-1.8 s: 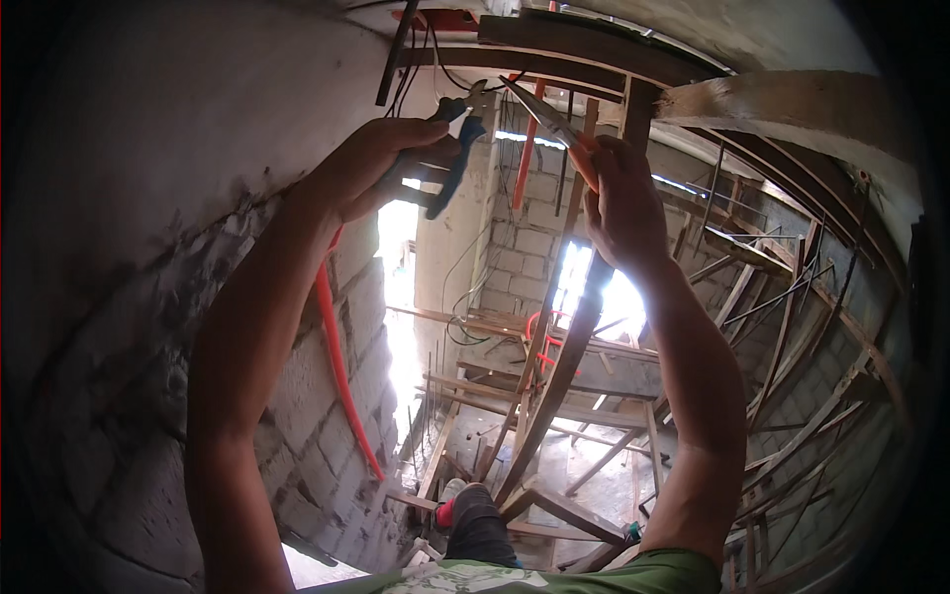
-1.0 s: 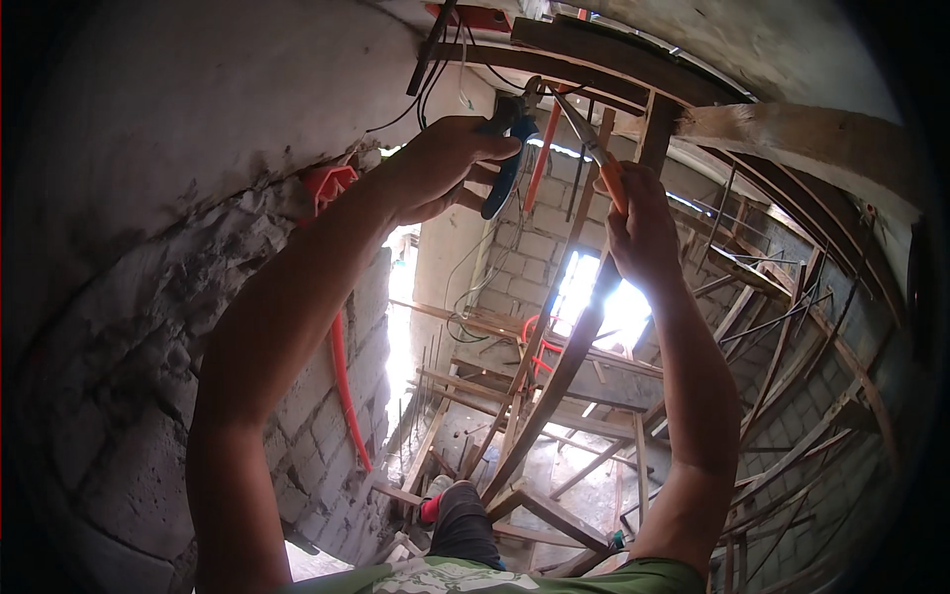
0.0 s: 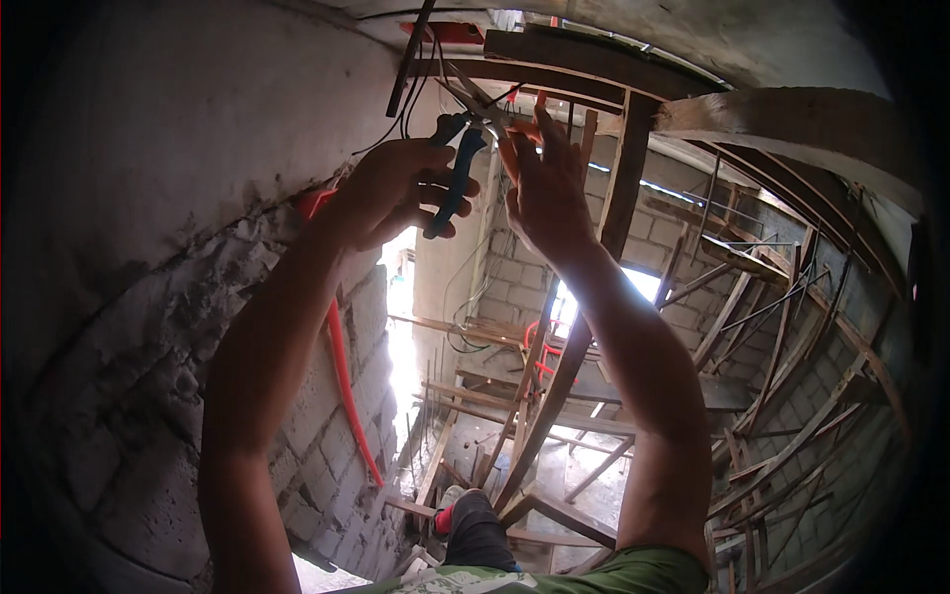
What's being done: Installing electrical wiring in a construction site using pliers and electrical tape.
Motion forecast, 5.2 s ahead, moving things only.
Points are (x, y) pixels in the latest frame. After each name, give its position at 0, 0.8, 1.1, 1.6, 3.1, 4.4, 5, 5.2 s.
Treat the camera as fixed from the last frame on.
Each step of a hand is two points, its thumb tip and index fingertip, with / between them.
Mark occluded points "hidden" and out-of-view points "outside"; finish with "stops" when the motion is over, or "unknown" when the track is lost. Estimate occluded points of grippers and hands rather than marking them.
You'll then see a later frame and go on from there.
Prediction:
blue-handled cutting pliers: (460, 151) hidden hidden (446, 182) (459, 186) (450, 175) (428, 178) (402, 164)
orange-handled long-nose pliers: (499, 126) (604, 222) (561, 296) (536, 258) (486, 169) (508, 183) (539, 180) (527, 201)
black electrical wire: (459, 91) hidden hidden hidden (465, 144) (455, 144) (465, 167) (453, 154)
left hand: (447, 147)/(458, 163) (423, 149)/(439, 158) (451, 150)/(462, 163) (454, 167)/(456, 174) (465, 184)/(466, 196) (456, 196)/(437, 204) (431, 191)/(415, 207) (413, 173)/(399, 198)
right hand: (521, 181)/(516, 132) (580, 240)/(611, 215) (565, 279)/(552, 286) (522, 251)/(515, 254) (491, 217)/(495, 186) (519, 231)/(503, 212) (552, 228)/(546, 216) (535, 245)/(531, 235)

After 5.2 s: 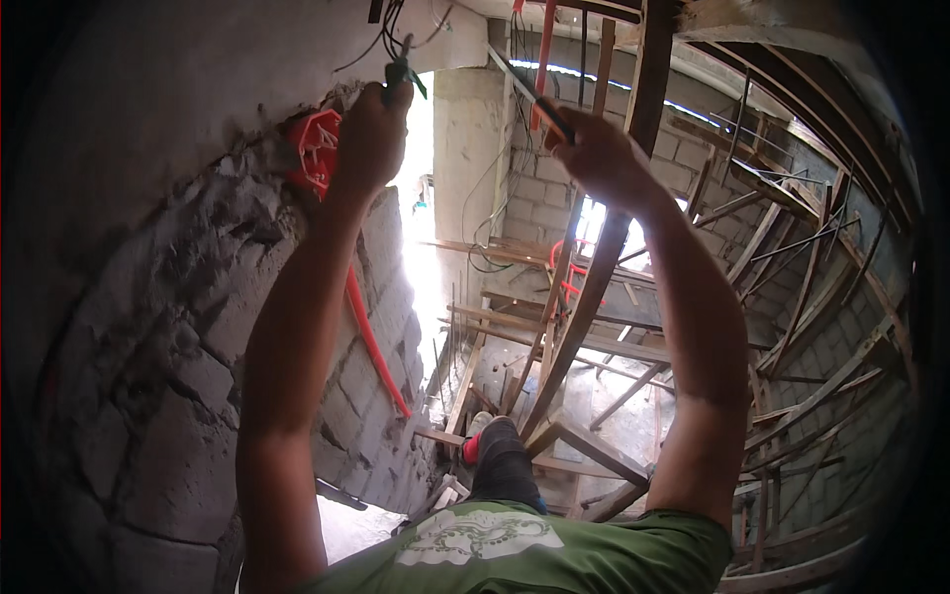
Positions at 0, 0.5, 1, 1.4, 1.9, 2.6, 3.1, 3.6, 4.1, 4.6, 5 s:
blue-handled cutting pliers: (396, 76) (418, 74) (405, 80) (410, 79) (407, 81) (434, 79) (445, 72) (420, 256) (371, 393) (373, 430) (434, 403)
orange-handled long-nose pliers: (540, 104) (518, 99) (528, 74) (526, 72) (524, 72) (476, 181) (496, 365) (621, 410) (627, 418) (616, 415) (612, 416)
left hand: (409, 83)/(398, 112) (428, 86)/(415, 109) (416, 91)/(401, 113) (417, 93)/(406, 111) (417, 92)/(405, 111) (452, 91)/(421, 99) (452, 88)/(420, 91) (421, 268)/(421, 272) (428, 492)/(445, 466) (429, 503)/(483, 511) (444, 413)/(462, 407)
right hand: (552, 150)/(548, 140) (527, 153)/(522, 135) (530, 126)/(524, 109) (528, 118)/(526, 115) (530, 113)/(535, 124) (467, 236)/(465, 230) (502, 403)/(494, 383) (606, 424)/(609, 415) (611, 428)/(617, 426) (604, 424)/(614, 423) (601, 424)/(610, 422)

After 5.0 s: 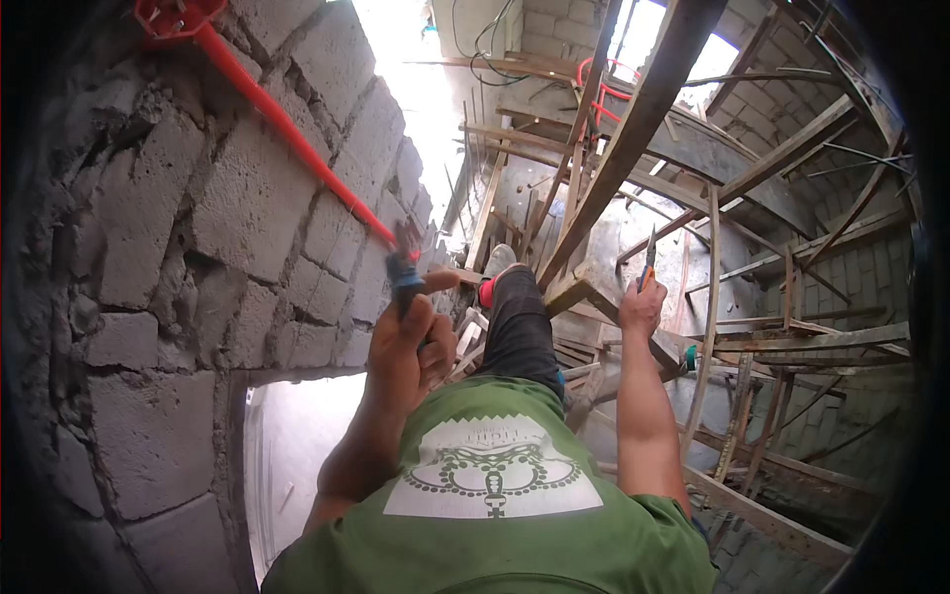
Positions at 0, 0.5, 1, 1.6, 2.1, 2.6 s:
blue-handled cutting pliers: (405, 282) (321, 311) (164, 467) (173, 469) stops
left hand: (415, 302)/(449, 279) (341, 336)/(346, 311) (144, 427)/(150, 417) (147, 426)/(141, 423) stops

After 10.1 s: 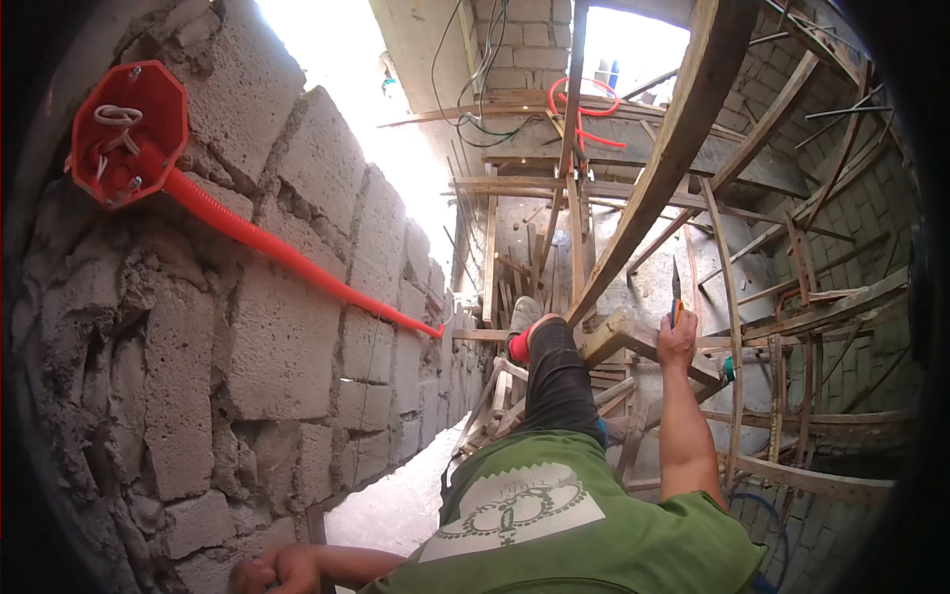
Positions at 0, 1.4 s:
left hand: outside (521, 306)/(537, 306)

